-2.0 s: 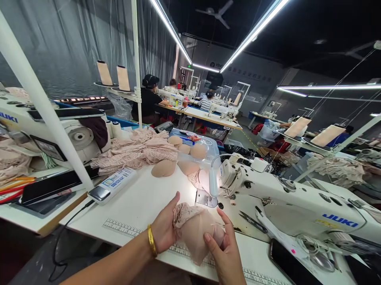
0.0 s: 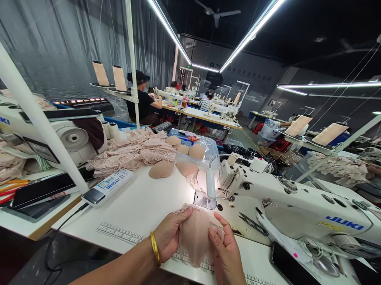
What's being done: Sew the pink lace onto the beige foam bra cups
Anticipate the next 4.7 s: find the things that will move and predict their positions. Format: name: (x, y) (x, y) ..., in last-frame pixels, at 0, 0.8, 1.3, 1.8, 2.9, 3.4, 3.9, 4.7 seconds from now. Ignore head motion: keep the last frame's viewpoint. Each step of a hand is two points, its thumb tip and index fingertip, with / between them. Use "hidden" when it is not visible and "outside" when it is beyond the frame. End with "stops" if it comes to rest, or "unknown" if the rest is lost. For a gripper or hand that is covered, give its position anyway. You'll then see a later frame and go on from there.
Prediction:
beige foam bra cup with pink lace: (196, 233) (205, 245) (209, 226) (209, 229) (181, 221) (188, 234) (190, 236) (193, 232)
left hand: (194, 206)/(199, 212) (196, 262)/(191, 258) (198, 231)/(194, 229) (196, 231)/(192, 227) (173, 204)/(174, 198) unknown
right hand: (213, 228)/(214, 214) (211, 227)/(205, 220) (217, 212)/(206, 210) (218, 212)/(207, 207) (179, 250)/(186, 240) (200, 241)/(197, 226) (205, 242)/(201, 223) (205, 249)/(203, 237)

